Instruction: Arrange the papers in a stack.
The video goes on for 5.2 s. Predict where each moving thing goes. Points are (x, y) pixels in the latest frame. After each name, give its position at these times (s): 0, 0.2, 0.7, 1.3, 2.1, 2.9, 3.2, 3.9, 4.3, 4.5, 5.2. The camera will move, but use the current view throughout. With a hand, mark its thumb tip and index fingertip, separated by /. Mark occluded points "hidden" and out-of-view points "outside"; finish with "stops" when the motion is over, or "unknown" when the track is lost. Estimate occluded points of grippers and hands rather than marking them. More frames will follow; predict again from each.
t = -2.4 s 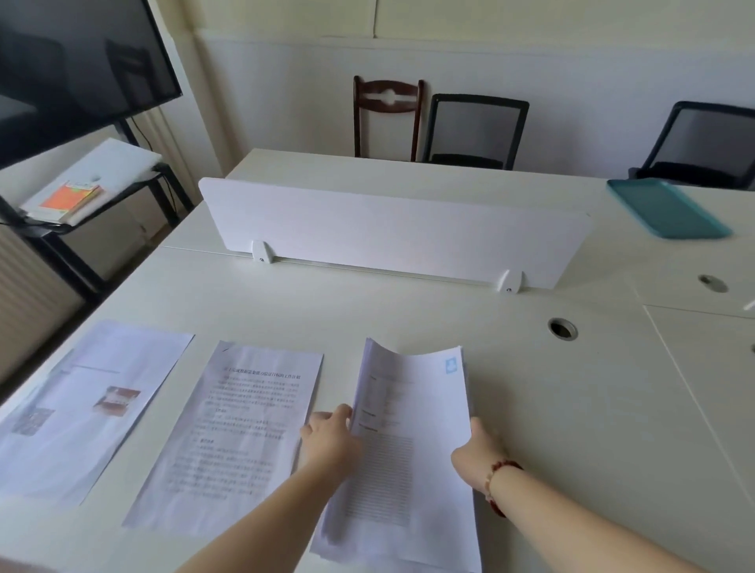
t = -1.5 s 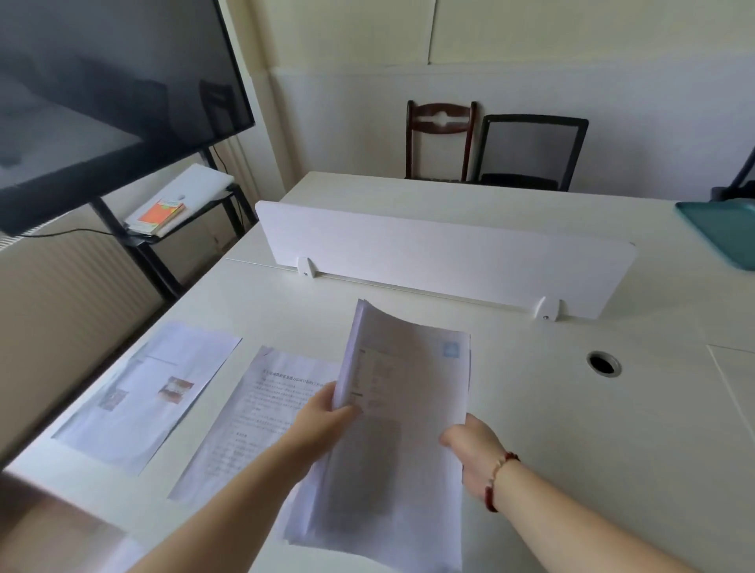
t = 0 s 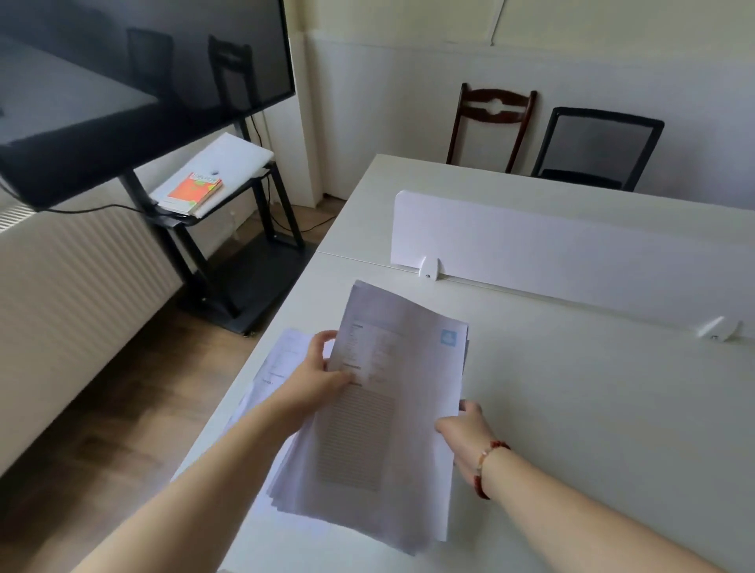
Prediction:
paper stack with blue logo on top page: (383, 416) (330, 420) (311, 434) (433, 364) (512, 399) (492, 403) (490, 406) (479, 376) (464, 363) (460, 358) (460, 374)
left hand: (354, 376)/(345, 338) (294, 373)/(292, 364) (284, 400)/(278, 395) (424, 349)/(407, 265) (464, 384)/(462, 353) (443, 409)/(446, 400) (442, 433)/(444, 413) (429, 436)/(434, 436) (445, 433)/(438, 432) (429, 393)/(440, 405) (397, 337)/(408, 357)
right hand: (440, 430)/(447, 408) (387, 420)/(396, 394) (367, 427)/(358, 413) (479, 404)/(463, 381) (574, 411)/(559, 383) (553, 427)/(537, 426) (548, 431)/(546, 426) (527, 445)/(525, 452) (538, 407)/(527, 413) (539, 399)/(528, 406) (545, 411)/(526, 415)

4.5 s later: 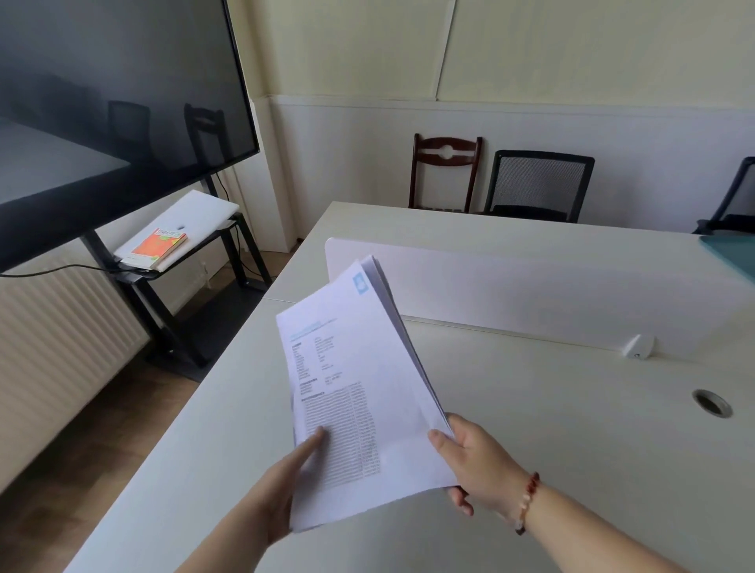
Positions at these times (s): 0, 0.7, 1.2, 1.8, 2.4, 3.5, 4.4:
paper stack with blue logo on top page: (360, 396) (357, 412) (378, 410) (378, 443) (373, 439) (392, 482) (392, 461)
left hand: (330, 432)/(347, 444) (302, 379)/(321, 397) (325, 377)/(333, 395) (334, 414)/(341, 428) (318, 404)/(322, 416) (329, 443)/(331, 450) (293, 461)/(302, 459)
right hand: (429, 431)/(420, 439) (424, 442)/(410, 448) (435, 466)/(447, 488) (464, 533)/(455, 559) (412, 454)/(395, 451) (459, 487)/(439, 473) (456, 469)/(451, 466)

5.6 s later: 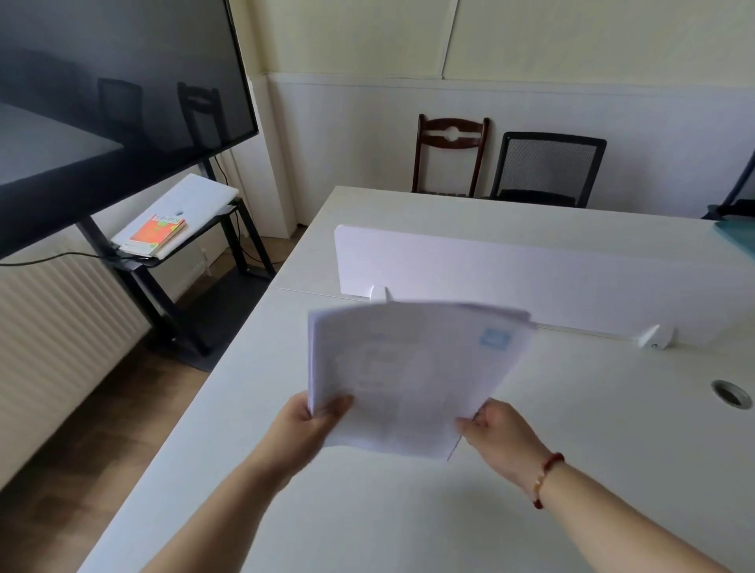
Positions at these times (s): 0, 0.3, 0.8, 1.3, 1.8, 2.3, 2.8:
paper stack with blue logo on top page: (407, 378) (406, 445) (375, 405) (356, 399) (351, 358) (352, 358) (354, 365)
left hand: (346, 396)/(353, 406) (343, 453)/(365, 437) (331, 420)/(337, 411) (324, 403)/(330, 400) (298, 373)/(304, 357) (303, 372)/(305, 359) (304, 387)/(288, 366)
right hand: (458, 421)/(459, 431) (453, 442)/(439, 430) (431, 438)/(418, 426) (399, 433)/(387, 431) (391, 379)/(383, 377) (384, 398)/(376, 401) (397, 414)/(418, 406)

